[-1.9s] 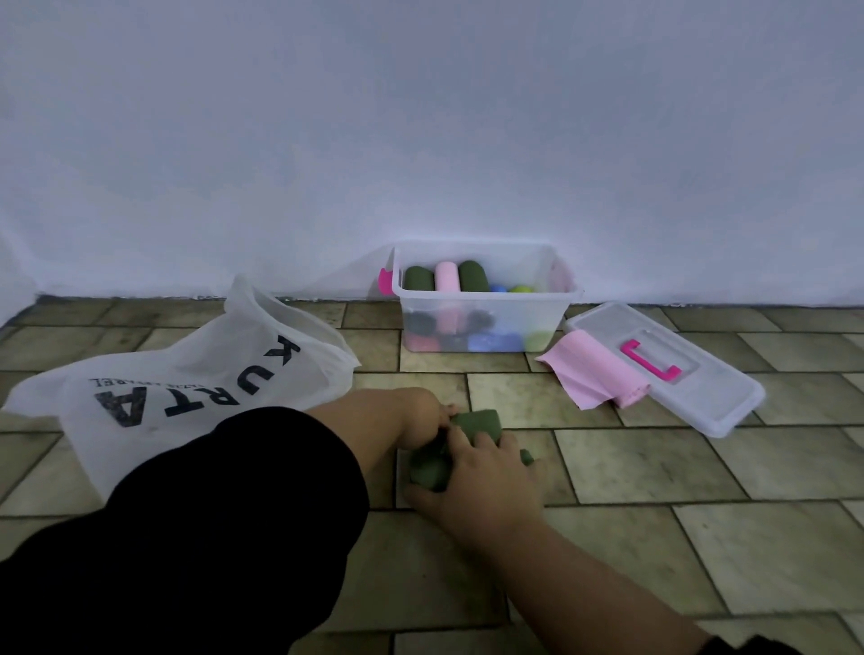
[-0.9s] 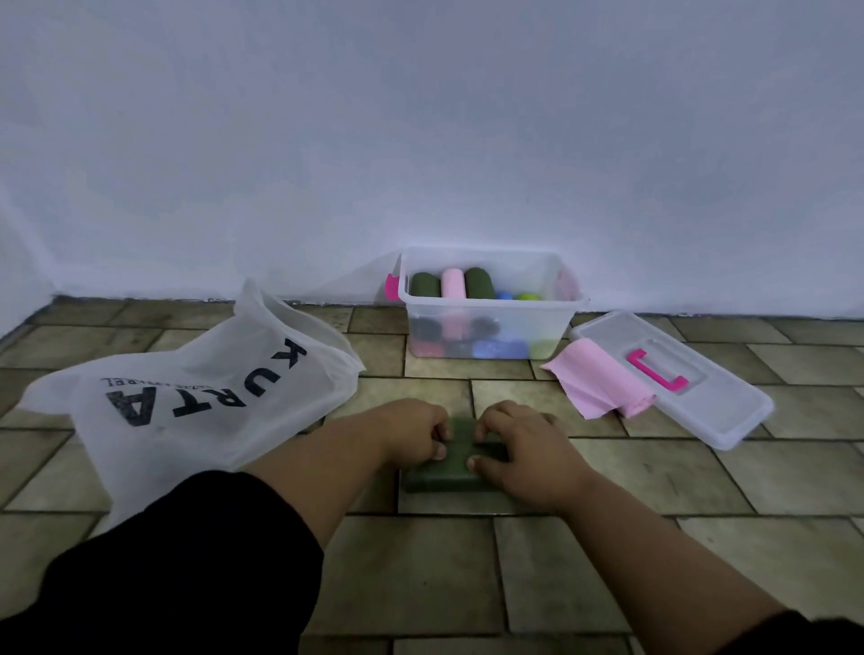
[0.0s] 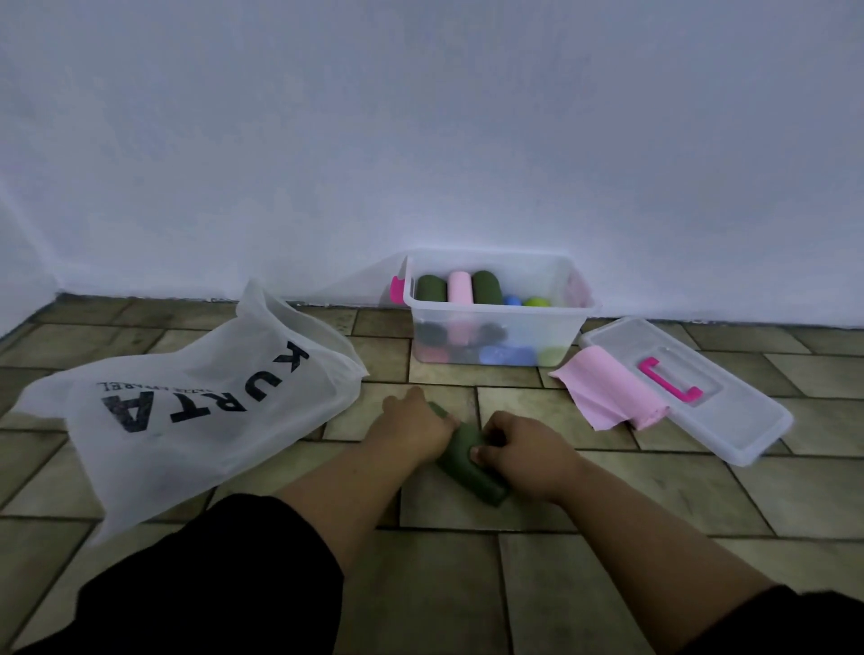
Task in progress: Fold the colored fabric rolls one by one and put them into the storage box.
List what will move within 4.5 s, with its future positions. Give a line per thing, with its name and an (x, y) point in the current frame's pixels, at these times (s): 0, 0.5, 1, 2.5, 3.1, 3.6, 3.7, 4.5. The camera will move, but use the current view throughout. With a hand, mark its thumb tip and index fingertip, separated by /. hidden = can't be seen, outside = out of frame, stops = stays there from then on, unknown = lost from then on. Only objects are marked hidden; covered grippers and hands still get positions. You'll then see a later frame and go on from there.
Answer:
dark green fabric roll: (467, 459) (471, 434) (540, 268) (516, 291) stops
pink fabric roll: (612, 388) (612, 388) (612, 388) (490, 442) (466, 404) (470, 437) (465, 431) (469, 444)
left hand: (456, 413)/(417, 386) (474, 394)/(451, 359) (494, 298)/(466, 289) (479, 408)/(463, 395) (444, 347)/(444, 355) (452, 406)/(454, 406) (458, 407)/(448, 406) (457, 413)/(438, 398)
right hand: (468, 449)/(482, 442) (473, 432)/(488, 426) (545, 268)/(560, 268) (476, 446)/(497, 403) (488, 439)/(486, 402) (459, 453)/(487, 409) (435, 449)/(477, 399) (449, 470)/(465, 435)

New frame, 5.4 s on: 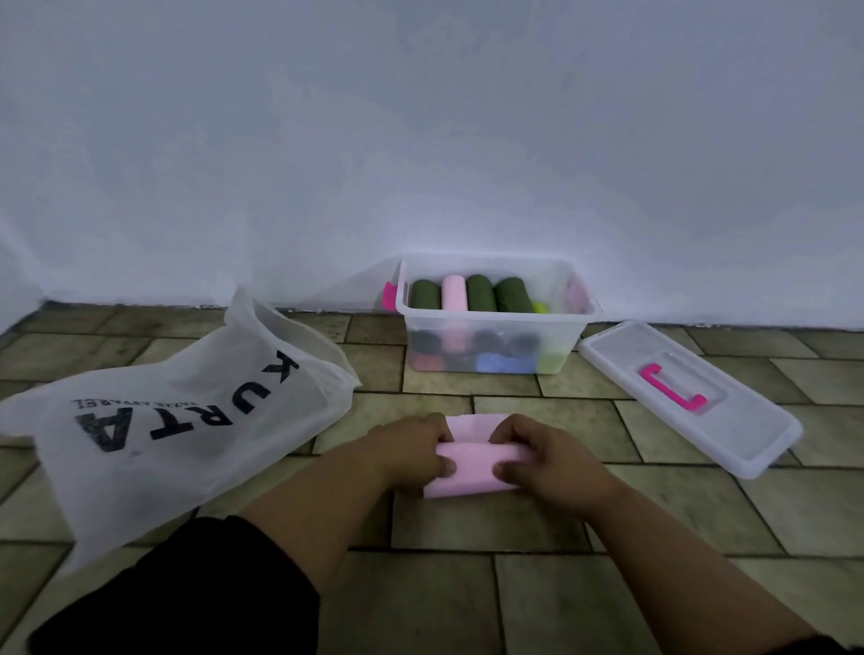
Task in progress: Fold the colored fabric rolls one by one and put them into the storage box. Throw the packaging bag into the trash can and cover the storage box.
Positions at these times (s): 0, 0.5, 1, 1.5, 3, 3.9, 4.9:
pink fabric roll: (475, 462) (482, 444) (476, 450) (489, 436) (535, 294) (542, 304) (542, 304)
white KURTA packaging bag: (182, 416) (182, 416) (182, 416) (182, 416) (182, 416) (267, 420) (424, 451)
left hand: (454, 461)/(450, 437) (469, 435)/(464, 422) (463, 406)/(424, 390) (492, 386)/(474, 347) (490, 303)/(456, 313) (390, 460)/(364, 401) (389, 424)/(402, 468)
right hand: (496, 468)/(492, 443) (486, 435)/(484, 409) (480, 432)/(485, 431) (494, 432)/(504, 418) (540, 305)/(530, 310) (386, 416)/(410, 386) (365, 567)/(409, 447)

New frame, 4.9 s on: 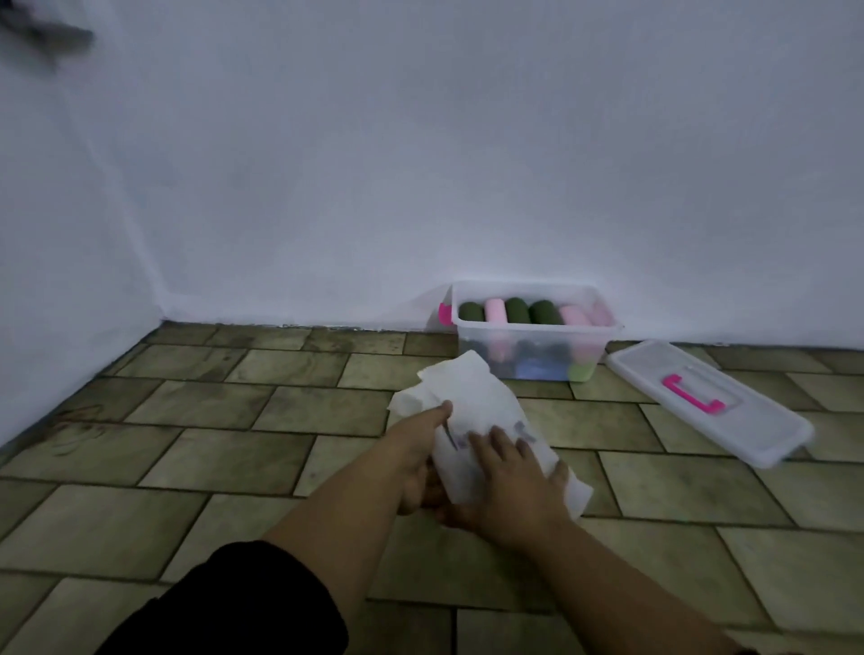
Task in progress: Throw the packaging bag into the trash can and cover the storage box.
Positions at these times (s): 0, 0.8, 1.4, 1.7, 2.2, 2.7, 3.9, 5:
white KURTA packaging bag: (481, 429) (579, 486) outside outside outside outside outside hidden
left hand: (457, 400)/(464, 439) (592, 426)/(592, 447) (827, 575)/(769, 502) outside/(851, 571) outside/(860, 594) outside outside (666, 442)/(626, 398)
right hand: (439, 511)/(468, 425) (571, 524)/(600, 420) outside outside outside outside outside (760, 408)/(809, 420)

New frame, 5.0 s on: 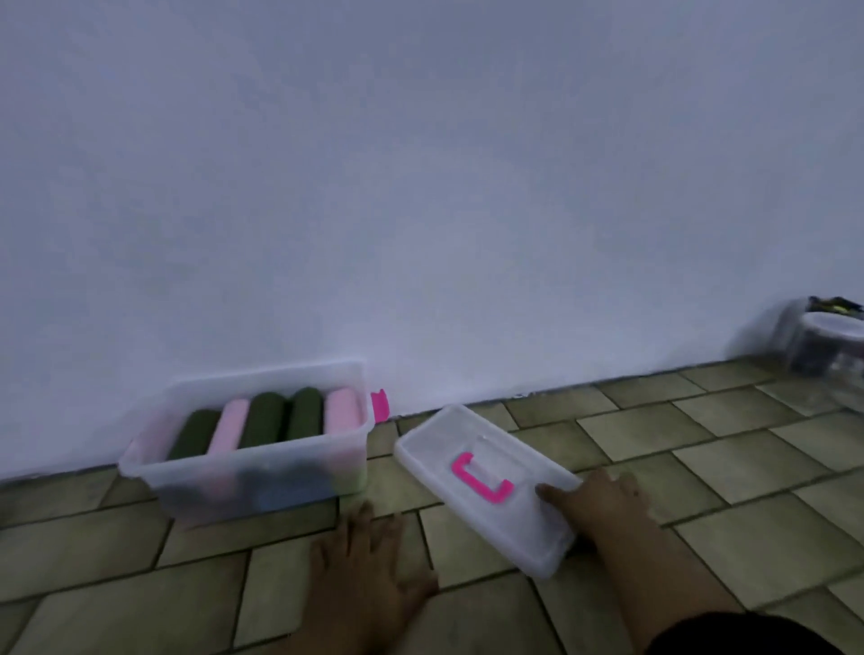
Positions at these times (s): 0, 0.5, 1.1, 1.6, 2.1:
clear box lid with pink handle: (489, 479) (506, 408) (297, 380) (292, 416) (293, 417)
left hand: (434, 568)/(400, 504) (412, 535)/(395, 485) (164, 371)/(141, 371) (162, 388)/(141, 395) (167, 404)/(140, 406)
right hand: (538, 483)/(590, 479) (544, 355)/(540, 333) (349, 319)/(364, 309) (365, 357)/(366, 366) (366, 366)/(366, 371)

